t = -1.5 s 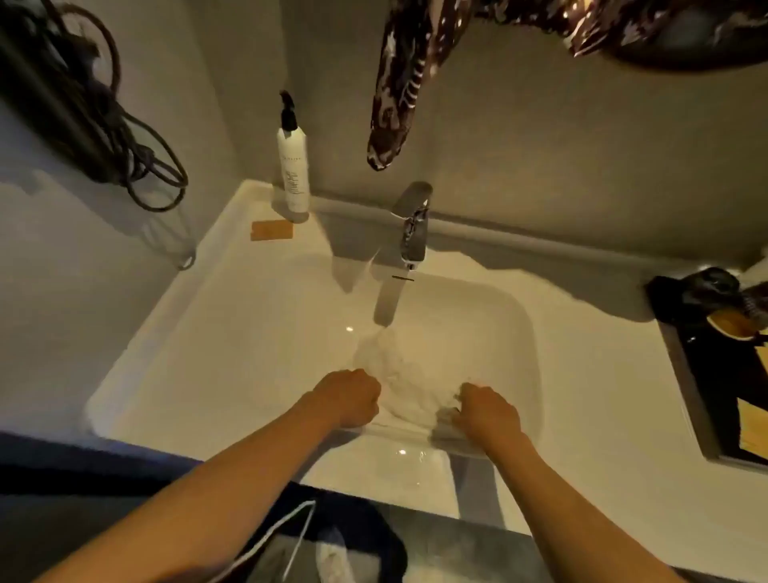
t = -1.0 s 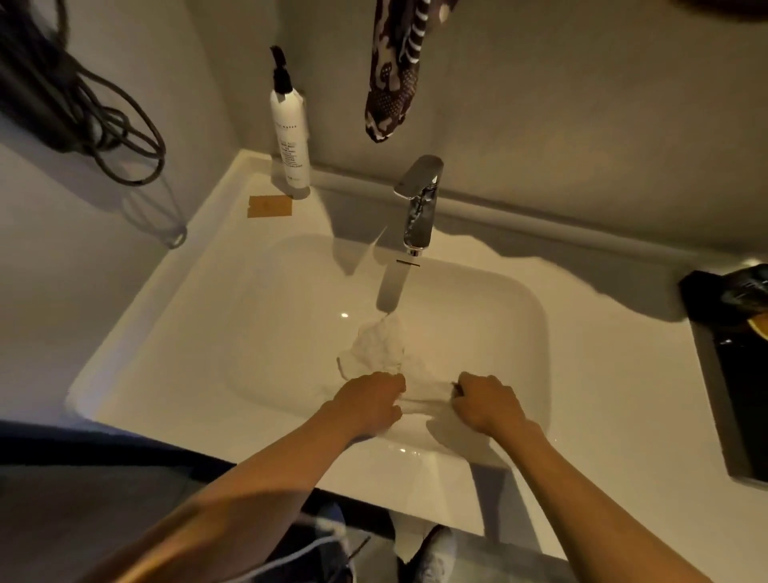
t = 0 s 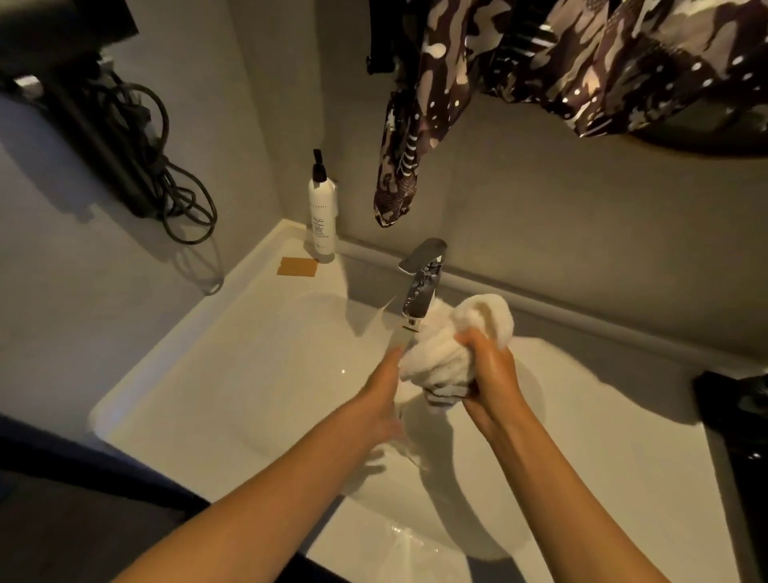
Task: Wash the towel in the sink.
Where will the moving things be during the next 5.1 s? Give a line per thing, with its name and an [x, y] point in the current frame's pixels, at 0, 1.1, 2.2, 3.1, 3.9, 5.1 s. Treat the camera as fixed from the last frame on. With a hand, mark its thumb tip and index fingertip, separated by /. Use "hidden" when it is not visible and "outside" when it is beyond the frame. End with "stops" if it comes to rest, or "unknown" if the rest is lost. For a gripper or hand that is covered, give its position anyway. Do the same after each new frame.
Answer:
white towel with dark stripes: [454, 345] [439, 396] [452, 378] [415, 410] [426, 414] [414, 426]
left hand: [415, 352]/[422, 383] [454, 357]/[456, 365] [478, 338]/[472, 353] [428, 365]/[427, 378] [446, 349]/[423, 369] [429, 370]/[433, 387]
right hand: [455, 339]/[447, 332] [445, 364]/[404, 376] [433, 390]/[410, 371] [403, 420]/[415, 411] [465, 391]/[407, 413] [392, 436]/[401, 421]

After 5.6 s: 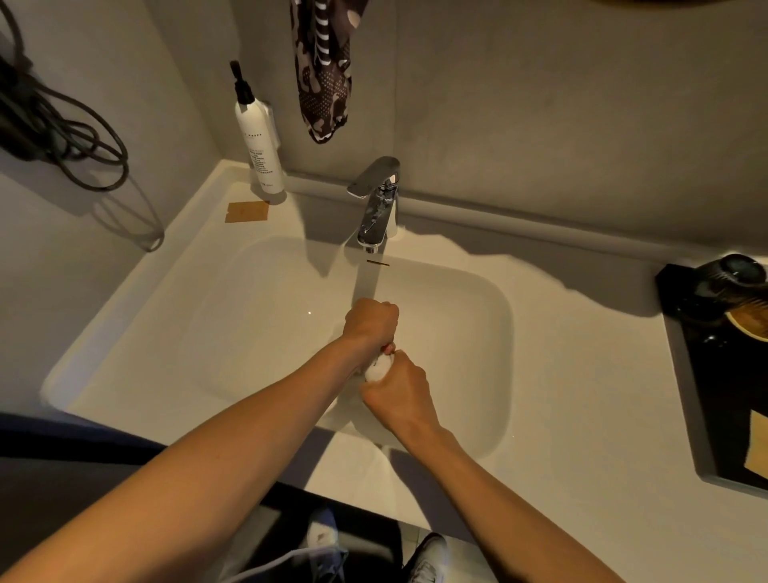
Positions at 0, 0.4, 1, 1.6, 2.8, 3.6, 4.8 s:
white towel with dark stripes: [378, 365] [403, 335] [413, 319] [434, 271] [457, 250] [431, 274] [401, 321]
left hand: [385, 314]/[391, 327] [401, 307]/[400, 330] [400, 293]/[413, 281] [401, 271]/[390, 259] [367, 211]/[388, 187] [407, 267]/[427, 305] [419, 287]/[421, 286]
right hand: [359, 380]/[375, 366] [379, 345]/[410, 339] [446, 309]/[426, 303] [484, 251]/[452, 246] [488, 211]/[512, 204] [450, 232]/[437, 233] [368, 348]/[377, 337]

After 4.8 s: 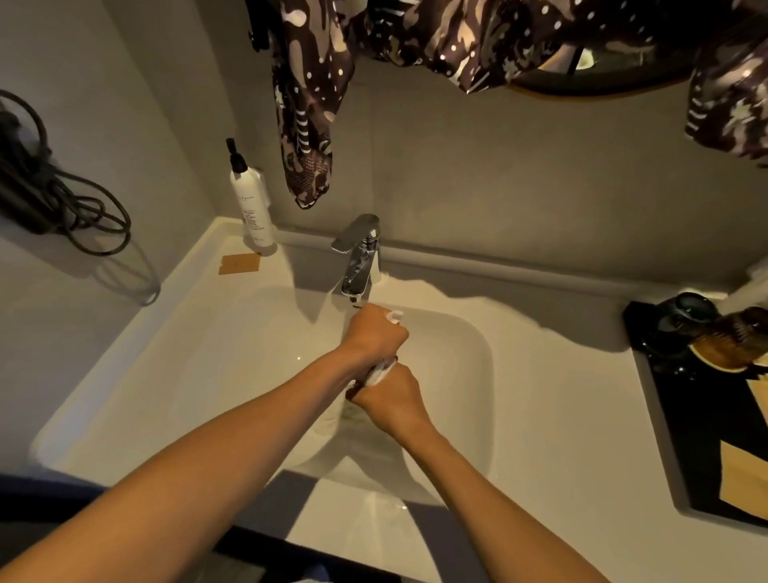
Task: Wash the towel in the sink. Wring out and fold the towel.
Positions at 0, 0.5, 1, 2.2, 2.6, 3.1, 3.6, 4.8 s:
white towel with dark stripes: [382, 367] [383, 392] [406, 343] [406, 282] [471, 369] [468, 274] [396, 316] [388, 267]
left hand: [396, 334]/[400, 332] [406, 357]/[407, 353] [375, 346]/[378, 344] outside [339, 208]/[336, 145] [265, 211]/[291, 179] [441, 13]/[463, 47] [374, 45]/[337, 108]
right hand: [350, 394]/[360, 383] [358, 415]/[382, 395] [415, 353]/[410, 340] [406, 263]/[436, 228] [413, 248]/[436, 271] [496, 54]/[523, 112] [424, 302]/[434, 270] [395, 233]/[381, 237]

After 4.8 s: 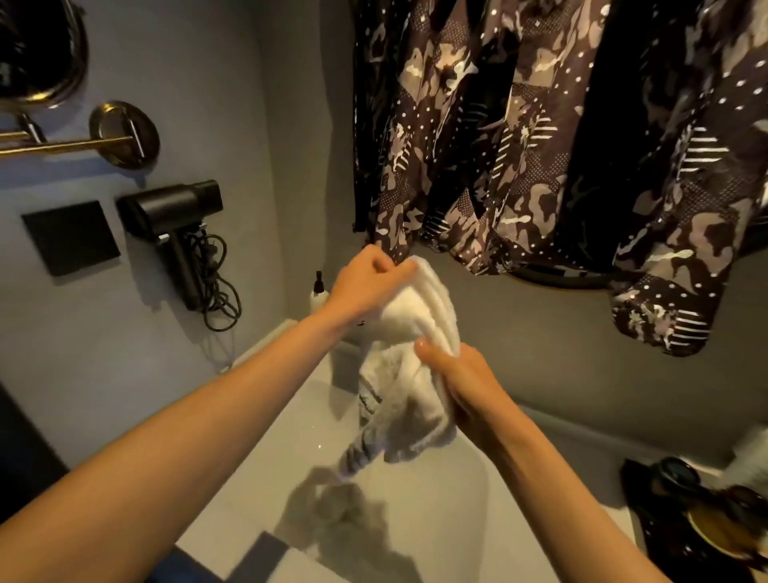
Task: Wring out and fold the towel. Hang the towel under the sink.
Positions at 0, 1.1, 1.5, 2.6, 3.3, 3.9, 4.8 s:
white towel with dark stripes: [408, 367] [442, 447] [443, 403] [480, 338] [451, 496] outside outside
left hand: [419, 260]/[396, 282] [374, 373]/[374, 373] [360, 352]/[362, 348] [497, 177]/[476, 171] [402, 460]/[440, 512] outside outside
right hand: [414, 347]/[407, 349] [522, 423]/[516, 424] [538, 402]/[525, 407] [599, 372]/[611, 393] [453, 394]/[438, 403] outside outside

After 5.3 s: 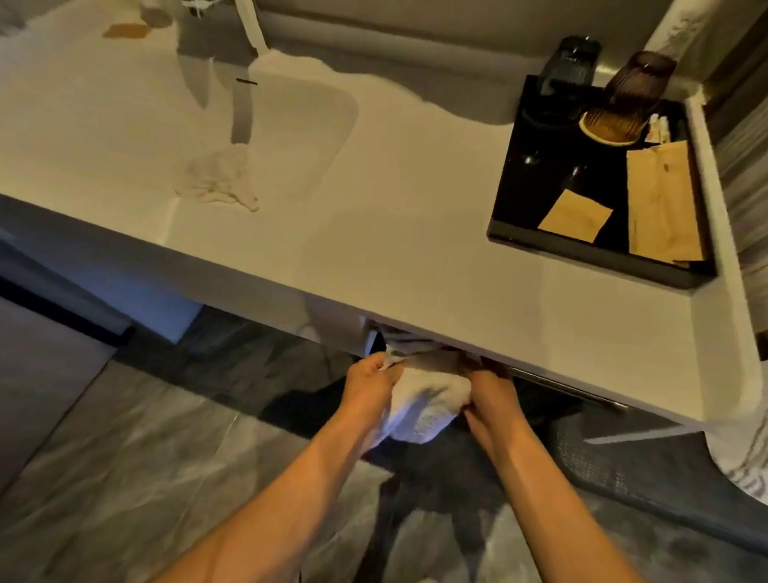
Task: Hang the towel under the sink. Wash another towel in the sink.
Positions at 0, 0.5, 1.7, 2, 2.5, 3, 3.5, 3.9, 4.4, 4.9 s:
white towel with dark stripes: [422, 393] [440, 368] [441, 366] [433, 363] [430, 356] [430, 356] hidden hidden hidden hidden
plain white towel: [220, 179] [220, 179] [220, 179] [220, 179] [220, 179] [220, 179] [221, 180] [234, 189] [230, 84] [194, 38]
left hand: [405, 369]/[411, 369] [410, 367]/[403, 358] [396, 352]/[381, 315] [379, 363]/[376, 350] [379, 407]/[385, 405] [155, 140]/[172, 160] [150, 160]/[161, 171] [160, 178]/[173, 182] [114, 21]/[113, 29] outside
right hand: [465, 381]/[461, 380] [496, 364]/[495, 376] [461, 375]/[464, 367] [467, 382]/[467, 373] [454, 411]/[460, 412] [262, 98]/[248, 108] [220, 175]/[239, 178] [208, 170]/[218, 169] [190, 16]/[184, 18] [181, 20]/[171, 5]

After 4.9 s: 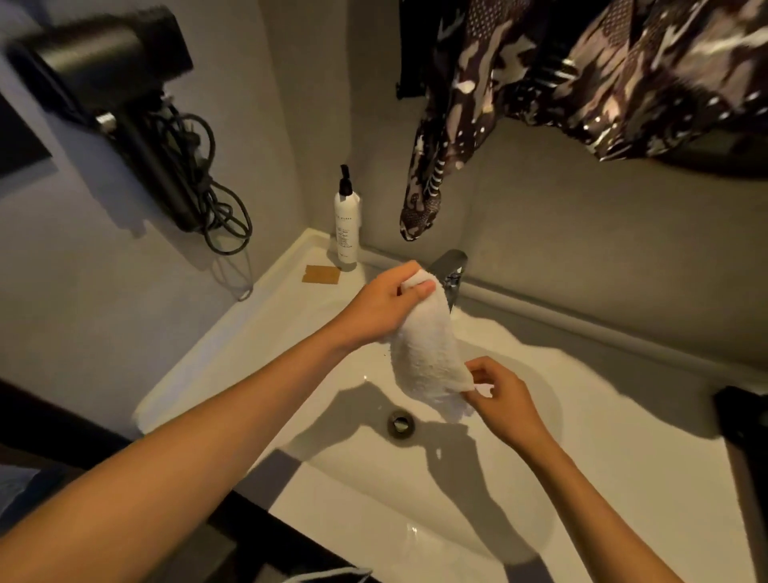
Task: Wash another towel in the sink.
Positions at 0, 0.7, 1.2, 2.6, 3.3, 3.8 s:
plain white towel: [430, 351] [448, 363] [429, 387] [422, 390] [410, 398] [408, 412]
left hand: [431, 282]/[411, 297] [413, 381]/[404, 412] [411, 352]/[422, 366] [456, 349]/[446, 356] [423, 371]/[427, 380] [425, 345]/[428, 387]
right hand: [462, 387]/[457, 377] [445, 328]/[439, 325] [435, 376]/[439, 364] [402, 392]/[400, 383] [393, 417]/[401, 409] [403, 442]/[418, 422]

